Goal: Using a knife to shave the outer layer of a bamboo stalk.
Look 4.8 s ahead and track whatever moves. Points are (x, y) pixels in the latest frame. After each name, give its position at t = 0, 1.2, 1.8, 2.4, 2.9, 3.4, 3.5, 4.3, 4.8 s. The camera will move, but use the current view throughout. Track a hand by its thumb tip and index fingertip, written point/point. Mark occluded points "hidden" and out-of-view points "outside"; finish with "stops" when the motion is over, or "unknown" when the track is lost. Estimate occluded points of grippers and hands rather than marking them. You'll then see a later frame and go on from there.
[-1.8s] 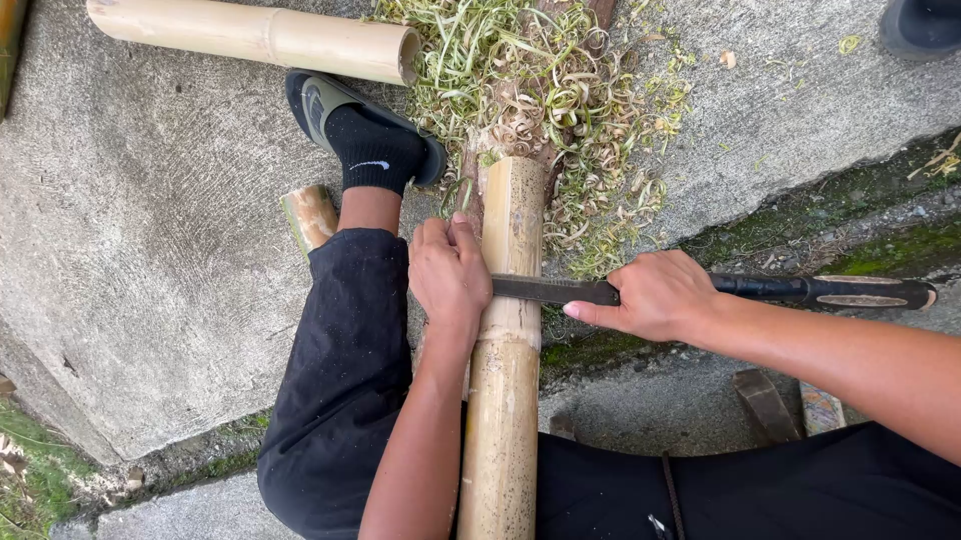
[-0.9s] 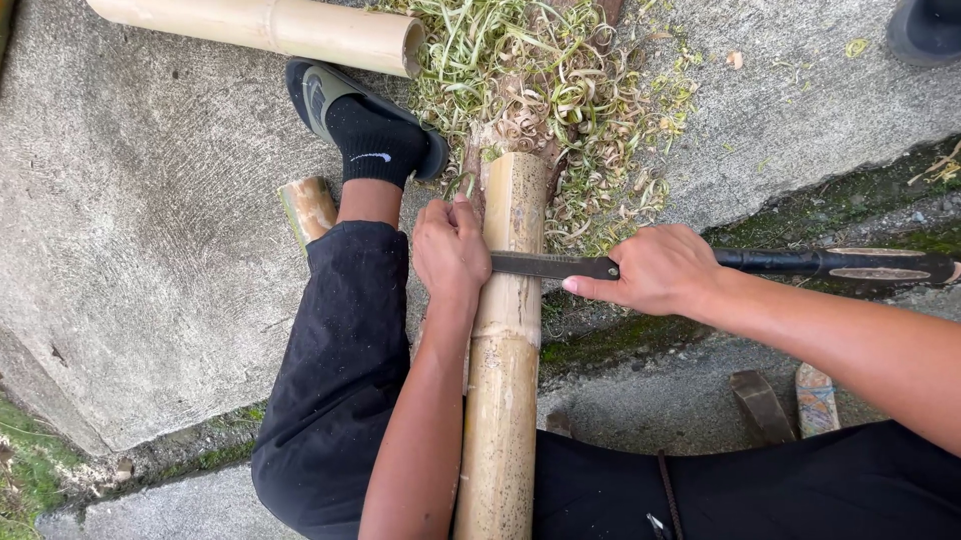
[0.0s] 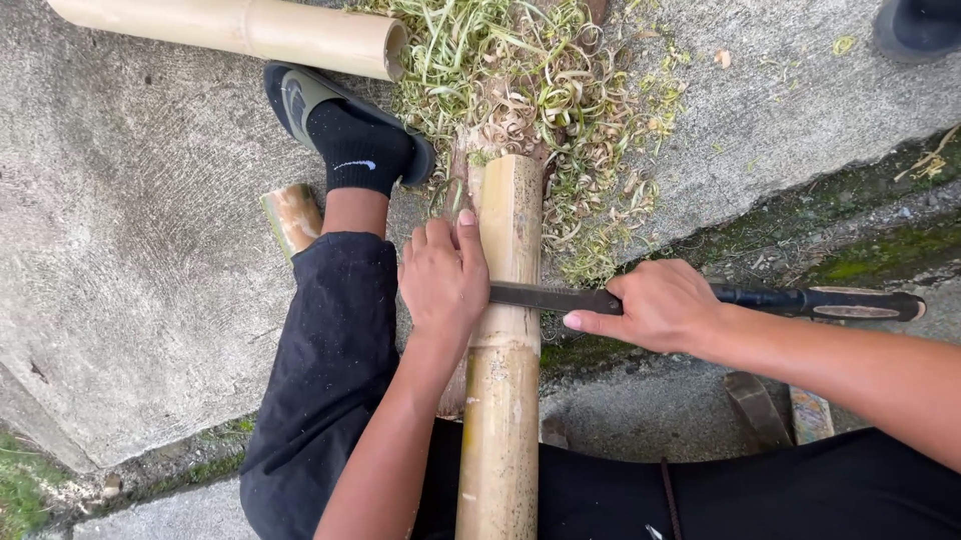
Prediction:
long knife with black handle: (653, 301) (659, 245) (659, 269) (654, 256) (656, 248) (655, 233) (651, 226) (643, 181) (653, 204)
left hand: (466, 217)/(456, 244) (460, 169)/(455, 190) (459, 193)/(452, 211) (455, 183)/(451, 205) (455, 175)/(453, 200) (455, 159)/(453, 185) (456, 152)/(451, 176) (465, 104)/(447, 128) (471, 114)/(442, 134)
right hand: (573, 328)/(641, 325) (569, 269)/(641, 269) (567, 295)/(640, 293) (566, 286)/(640, 281) (566, 278)/(641, 274) (565, 260)/(640, 259) (562, 253)/(639, 254) (562, 207)/(633, 210) (564, 227)/(634, 235)

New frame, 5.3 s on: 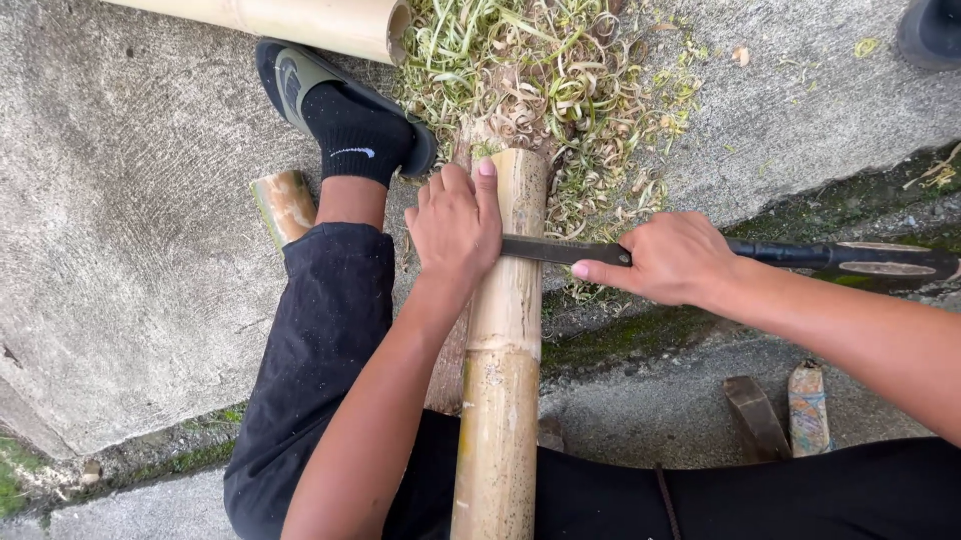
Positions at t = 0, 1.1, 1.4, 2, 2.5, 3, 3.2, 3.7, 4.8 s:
long knife with black handle: (676, 255) (679, 248) (679, 220) (668, 249) (674, 219) (679, 244) (679, 214) stops
left hand: (486, 166)/(469, 191) (494, 165)/(471, 176) (501, 138)/(478, 155) (503, 161)/(474, 172) (503, 134)/(476, 149) (506, 152)/(478, 167) (505, 127)/(477, 146) stops
right hand: (581, 280)/(655, 284) (585, 272)/(661, 275) (588, 253)/(660, 251) (585, 274)/(658, 279) (582, 245)/(653, 249) (588, 267)/(663, 272) (587, 242)/(658, 247) (584, 247)/(656, 253) (580, 241)/(656, 247)

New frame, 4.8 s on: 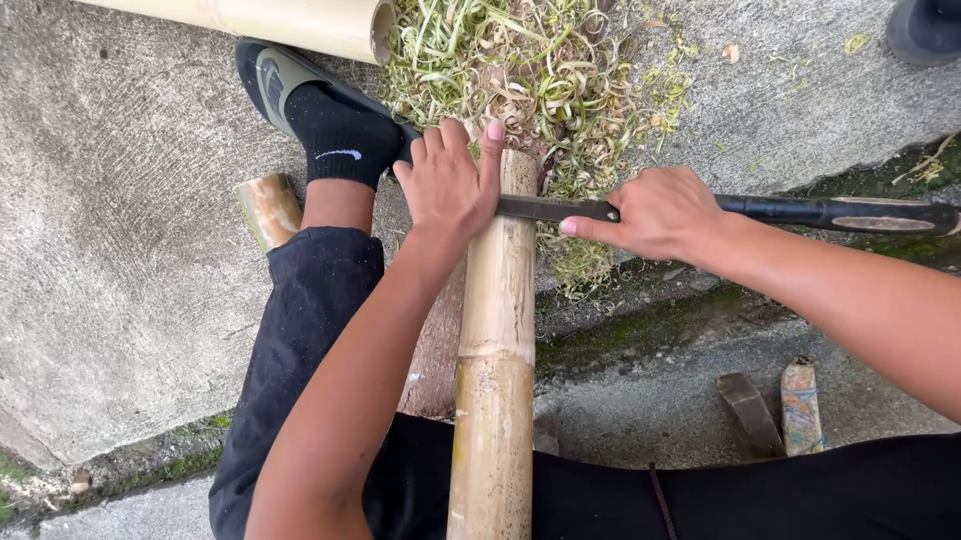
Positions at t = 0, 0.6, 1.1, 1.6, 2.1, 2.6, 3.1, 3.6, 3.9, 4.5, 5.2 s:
long knife with black handle: (665, 210) (670, 239) (665, 216) (666, 188) (662, 173) (662, 157) (681, 140) (943, 88) hidden outside (673, 304)
long pale speckled bamboo stalk: (495, 353) (495, 353) (495, 353) (495, 353) (495, 353) (495, 353) (495, 353) (515, 356) (500, 337) (513, 392) (516, 385)
left hand: (496, 130)/(462, 146) (492, 160)/(464, 173) (491, 141)/(465, 158) (488, 107)/(462, 131) (486, 94)/(460, 119) (486, 84)/(458, 112) (458, 54)/(398, 35) (561, 348)/(489, 257) (560, 268)/(503, 185) (516, 264)/(477, 258) (516, 466)/(455, 380)
right hand: (570, 238)/(647, 244) (574, 266)/(653, 267) (575, 251)/(652, 249) (573, 223)/(654, 223) (571, 206)/(655, 203) (569, 192)/(653, 187) (583, 159)/(662, 174) outside/(914, 80) unknown

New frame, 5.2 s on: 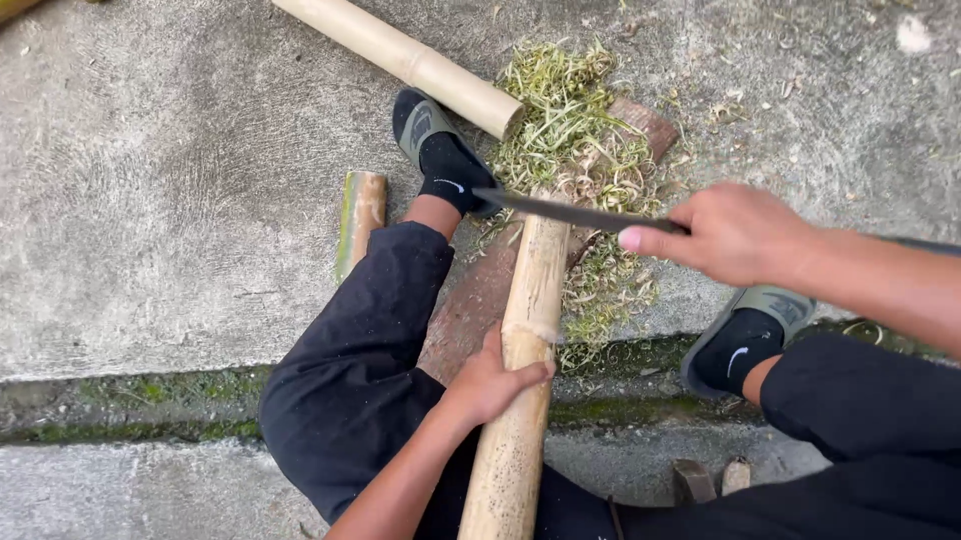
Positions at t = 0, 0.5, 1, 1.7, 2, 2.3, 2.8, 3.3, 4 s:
long knife with black handle: (721, 235) (655, 303) (657, 292) (654, 276) (656, 271) (657, 265) (657, 252) (657, 237) (657, 212)
long pale speckled bamboo stalk: (524, 360) (516, 314) stops
left hand: (548, 369)/(498, 317) (516, 235)/(500, 240) (520, 227)/(519, 230) (518, 216)/(518, 223) (519, 211)/(518, 218) (521, 203)/(520, 210) (528, 187)/(525, 194) (532, 173)/(527, 180) (540, 151)/(533, 159)
right hand: (629, 248)/(701, 272) (577, 320)/(643, 323) (579, 322)/(648, 326) (578, 302)/(654, 305) (577, 295)/(653, 299) (578, 286)/(651, 293) (582, 271)/(654, 279) (583, 256)/(654, 267) (590, 230)/(658, 240)

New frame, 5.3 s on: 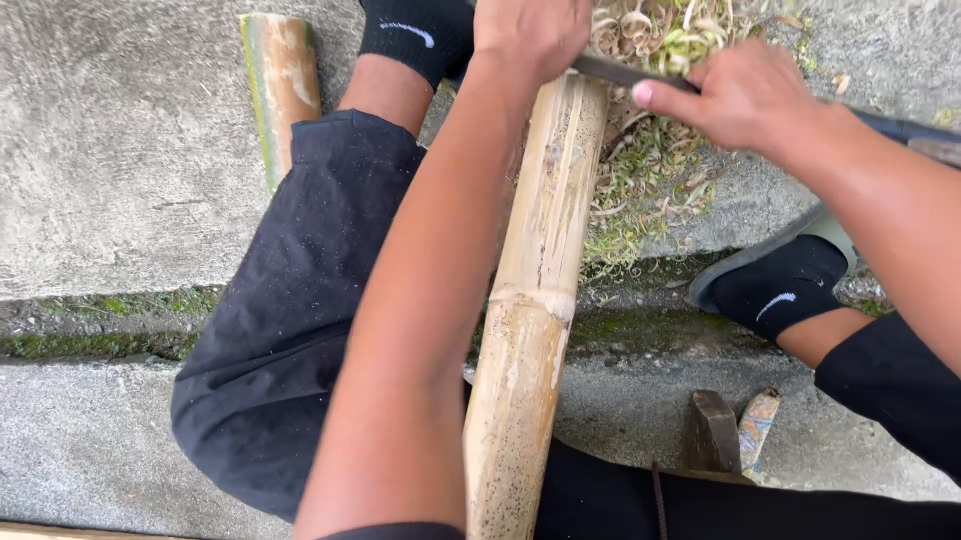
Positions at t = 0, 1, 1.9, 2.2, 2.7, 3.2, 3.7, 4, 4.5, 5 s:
long knife with black handle: (743, 99) (717, 300) (713, 280) (713, 271) (718, 241) (718, 220) (720, 201) (722, 185) (726, 153) (721, 122)
left hand: (574, 12)/(565, 17) (534, 195)/(527, 189) (544, 175)/(535, 174) (547, 163)/(535, 166) (554, 131)/(540, 136) (558, 104)/(544, 112) (563, 83)/(547, 90) (566, 65)/(548, 71) (575, 33)/(559, 40) (556, 38)/(546, 47)
right hand: (642, 101)/(720, 117) (606, 325)/(688, 326) (607, 306)/(686, 307) (607, 294)/(682, 298) (613, 264)/(688, 269) (615, 242)/(695, 249) (618, 219)/(692, 224) (620, 204)/(701, 214) (626, 165)/(698, 176) (627, 123)/(692, 146)

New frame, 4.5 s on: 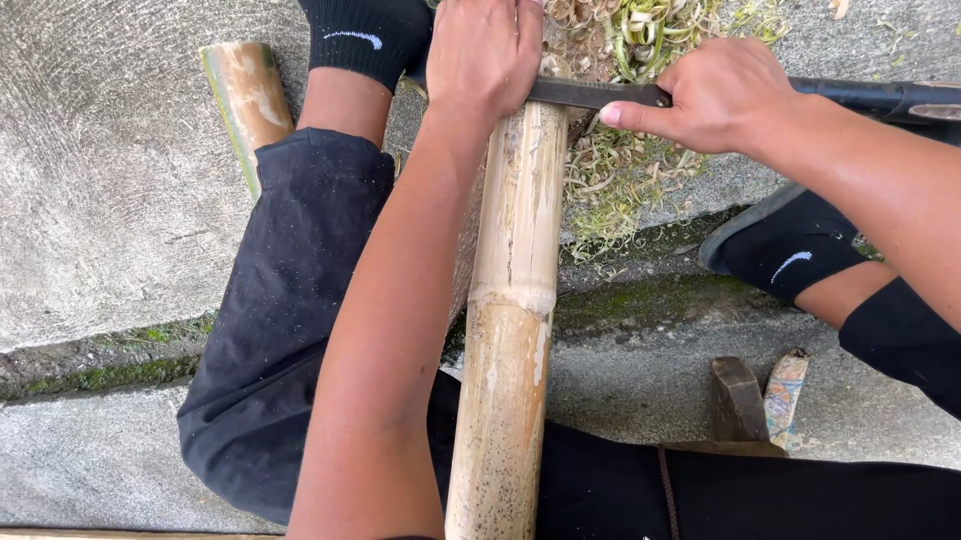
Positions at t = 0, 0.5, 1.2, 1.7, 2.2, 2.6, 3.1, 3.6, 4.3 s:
long knife with black handle: (718, 98) (713, 64) (722, 229) (720, 186) (720, 164) (722, 146) (724, 99) (725, 69) (726, 177)
left hand: outside/(519, 4) (523, 1)/(515, 13) (519, 134)/(508, 130) (520, 81)/(510, 81) (530, 54)/(517, 58) (534, 32)/(520, 41) outside/(524, 1) outside (527, 68)/(516, 71)
right hand: (611, 128)/(694, 126) (608, 82)/(685, 94) (612, 263)/(697, 260) (609, 218)/(702, 220) (614, 194)/(700, 195) (616, 176)/(701, 178) (615, 130)/(704, 129) (616, 88)/(703, 96) (615, 207)/(709, 211)

